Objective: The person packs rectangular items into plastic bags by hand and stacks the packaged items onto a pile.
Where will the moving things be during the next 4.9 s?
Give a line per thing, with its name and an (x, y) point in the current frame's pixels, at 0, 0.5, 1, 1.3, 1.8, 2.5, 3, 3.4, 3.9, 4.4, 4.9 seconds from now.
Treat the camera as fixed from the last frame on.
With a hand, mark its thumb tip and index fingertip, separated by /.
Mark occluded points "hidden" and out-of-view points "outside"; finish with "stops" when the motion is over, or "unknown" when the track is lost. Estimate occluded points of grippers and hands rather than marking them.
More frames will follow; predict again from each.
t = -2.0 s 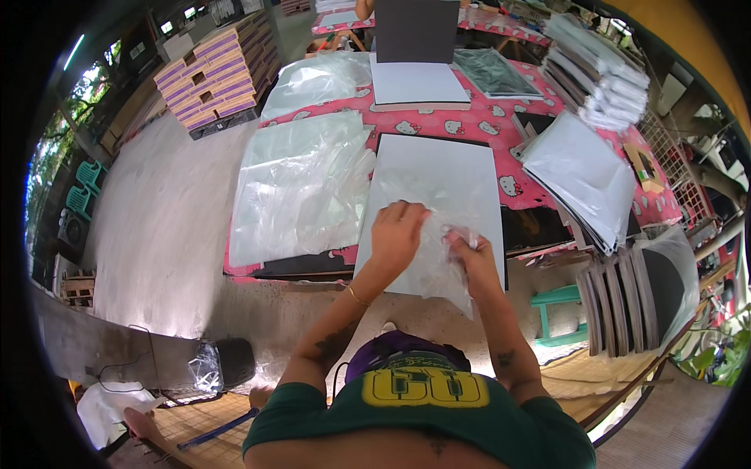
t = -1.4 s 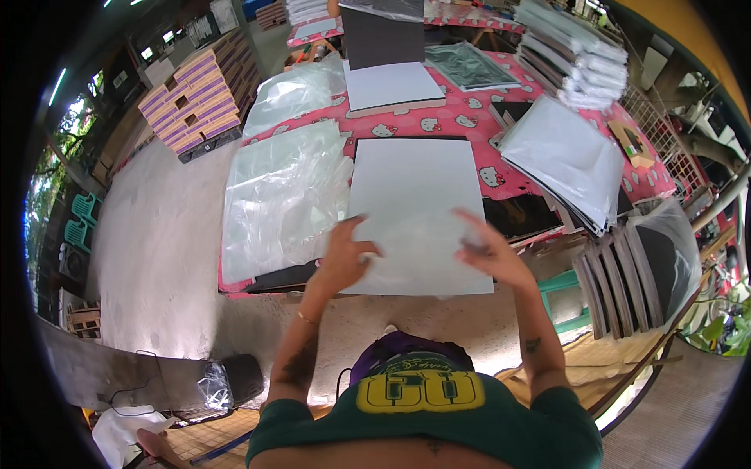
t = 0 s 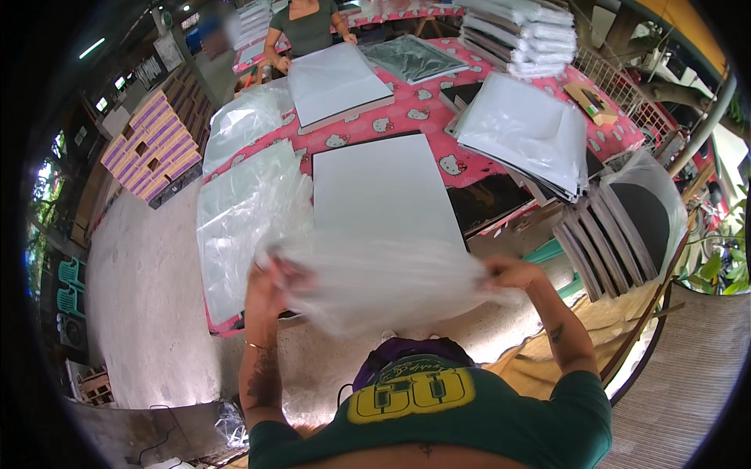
white and black board: (383, 205) (383, 205) (388, 221) (388, 229) (365, 153) (368, 124) (362, 105) (358, 109) (412, 101) (528, 121) (528, 115)
clear plastic bag: (381, 281) (369, 300) (403, 307) (407, 299) (344, 96) (355, 98) (343, 83) (337, 93) (411, 73) (534, 106) (531, 106)
left hand: (297, 271)/(310, 261) (263, 282)/(276, 275) (330, 315)/(323, 301) (326, 323)/(328, 315) (216, 138)/(223, 120) (278, 121)/(293, 112) (237, 67)/(239, 61) (245, 93)/(249, 91) (337, 158)/(339, 156) (455, 132)/(455, 128) (344, 196)/(337, 177)
right hand: (487, 262)/(469, 259) (477, 309)/(467, 313) (473, 293)/(478, 276) (482, 296)/(481, 281) (539, 109)/(523, 90) (452, 124)/(451, 120) (464, 97)/(462, 89) (465, 116)/(461, 113) (486, 174)/(482, 171) (567, 173)/(585, 173) (507, 168)/(521, 148)

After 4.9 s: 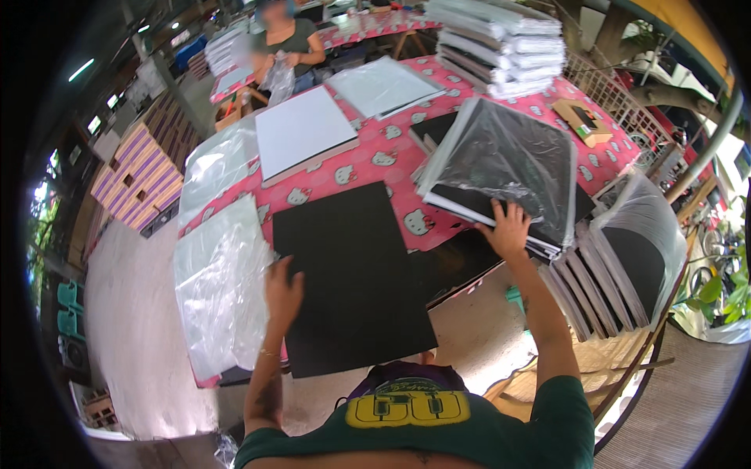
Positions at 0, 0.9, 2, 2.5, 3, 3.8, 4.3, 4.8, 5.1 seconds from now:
white and black board: (505, 166) (489, 198) stops
clear plastic bag: (507, 158) (490, 190) stops
clear plastic bag: hidden (256, 312) (345, 287) (361, 309) (355, 353) (319, 350) (321, 290) (307, 350) (350, 351)
left hand: (298, 275)/(289, 256) (242, 312)/(244, 315) (299, 294)/(298, 285) (155, 308)/(157, 309) (292, 313)/(292, 306) (246, 323)/(241, 319) (240, 297)/(238, 292) (185, 345)/(195, 340) (244, 372)/(246, 365)
right hand: (481, 225)/(497, 200) (294, 318)/(289, 314) (339, 300)/(329, 290) (532, 266)/(516, 256) (350, 304)/(333, 294) (386, 331)/(369, 314) (440, 248)/(444, 237) (463, 315)/(431, 332) (469, 303)/(436, 310)

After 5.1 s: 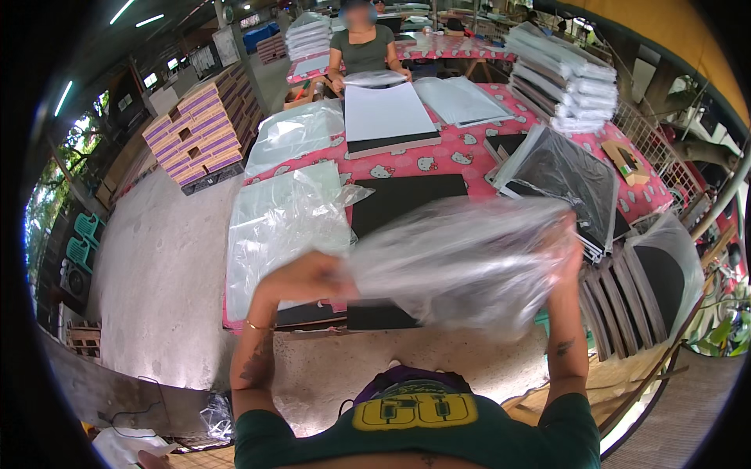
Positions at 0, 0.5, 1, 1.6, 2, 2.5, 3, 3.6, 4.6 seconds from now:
white and black board: (413, 240) (413, 240) (416, 243) (409, 267) (415, 160) (420, 251) (436, 184) (568, 167) (561, 187)
clear plastic bag: (464, 264) (433, 287) (418, 330) (417, 322) (422, 113) (421, 260) (438, 170) (569, 162) (563, 182)
left hand: (341, 278)/(340, 276) (319, 283)/(328, 284) (341, 323)/(343, 314) (301, 298)/(309, 277) (308, 150)/(313, 142) (341, 210)/(344, 205) (364, 225)/(369, 223) (490, 171)/(492, 176) (305, 255)/(296, 239)
right hand: (555, 240)/(531, 243) (521, 288)/(504, 288) (494, 333)/(495, 314) (545, 311)/(540, 282) (540, 158)/(534, 156) (503, 234)/(504, 225) (498, 251)/(497, 244) (603, 227)/(598, 229) (545, 232)/(549, 231)

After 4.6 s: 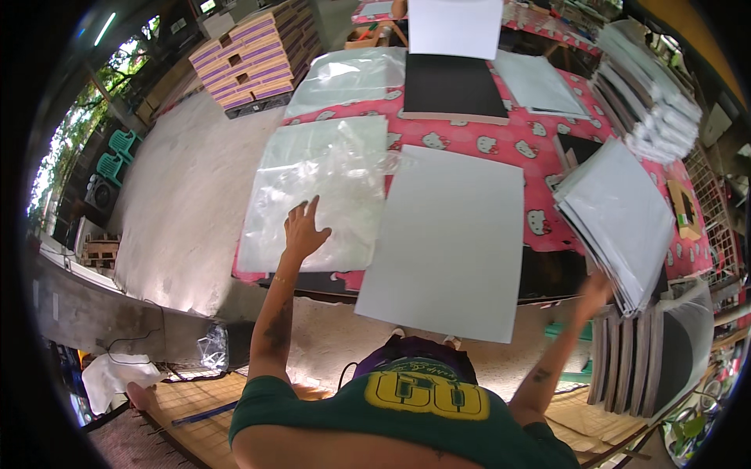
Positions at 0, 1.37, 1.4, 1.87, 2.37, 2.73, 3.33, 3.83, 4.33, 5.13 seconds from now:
white and black board: (448, 238) (448, 238) (448, 238) (448, 238) (448, 238) (448, 238) (448, 238) (448, 238) (448, 238) (449, 291)
clear plastic bag: (323, 199) (423, 256) (426, 262) (434, 288) (463, 319) (479, 245) (456, 354) (399, 354) (412, 344) (416, 379)
left hand: (325, 222)/(320, 203) (445, 306)/(456, 281) (444, 310)/(455, 287) (412, 266)/(410, 268) (435, 275)/(449, 273) (371, 258)/(365, 242) (359, 287)/(375, 294) (304, 263)/(315, 263) (322, 307)/(327, 301) (290, 239)/(310, 209)
right hand: (588, 266)/(592, 266) (469, 282)/(459, 278) (466, 286)/(459, 282) (492, 306)/(483, 295) (513, 312)/(520, 305) (531, 326)/(555, 319) (554, 349)/(541, 325) (499, 386)/(474, 372) (498, 359)/(493, 344) (624, 353)/(625, 306)

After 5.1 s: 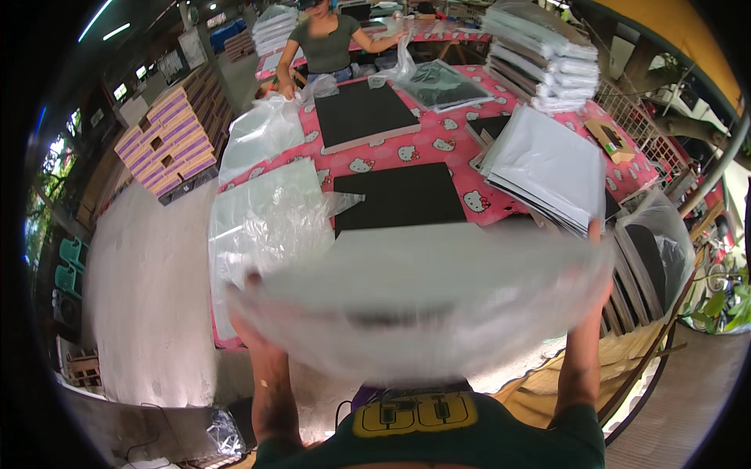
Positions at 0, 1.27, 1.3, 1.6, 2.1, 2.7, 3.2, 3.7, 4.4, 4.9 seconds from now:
white and black board: (417, 270) (551, 159) (548, 161) (552, 167) stops
clear plastic bag: (417, 311) (554, 149) (550, 152) (554, 159) (550, 163) stops
clear plastic bag: hidden hidden hidden hidden (276, 242) (369, 267) (361, 273) (373, 271) (412, 264) (400, 276)
left hand: (264, 273)/(273, 243) (480, 159)/(482, 164) (481, 160)/(483, 164) (484, 173)/(483, 174) (299, 260)/(296, 259) (340, 267)/(331, 242) (382, 258)/(383, 259) (341, 256)/(339, 255) (320, 233)/(320, 225) (373, 264)/(377, 256)
right hand: (595, 258)/(575, 222) (595, 210)/(597, 214) (594, 208)/(597, 212) (617, 223)/(629, 223) (434, 248)/(431, 240) (397, 243)/(387, 246) (386, 254)/(381, 252) (423, 249)/(413, 246) (439, 228)/(441, 221) (414, 274)/(396, 271)

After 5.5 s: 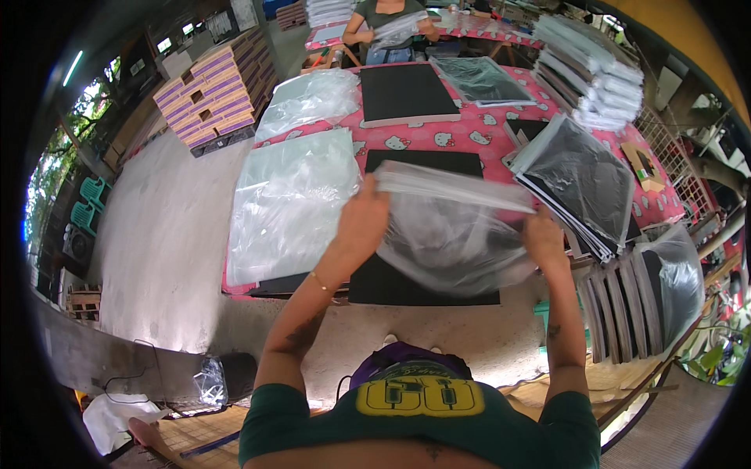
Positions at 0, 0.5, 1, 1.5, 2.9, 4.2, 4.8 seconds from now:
white and black board: (425, 223) (425, 223) (425, 223) (423, 226) (452, 121) (557, 176) (557, 176)
clear plastic bag: (452, 225) (460, 266) (432, 296) (419, 315) (457, 103) (558, 171) (558, 171)
clear plastic bag: hidden hidden hidden hidden hidden (294, 213) (310, 232)
left hand: (384, 209)/(381, 201) (376, 305)/(371, 297) (336, 271)/(359, 273) (346, 307)/(343, 294) (377, 181)/(377, 178) (313, 229)/(309, 228) (371, 241)/(363, 238)
right hand: (531, 229)/(531, 227) (518, 292)/(508, 279) (517, 293)/(508, 296) (495, 314)/(500, 296) (505, 204)/(512, 198) (334, 243)/(337, 240) (391, 235)/(398, 230)

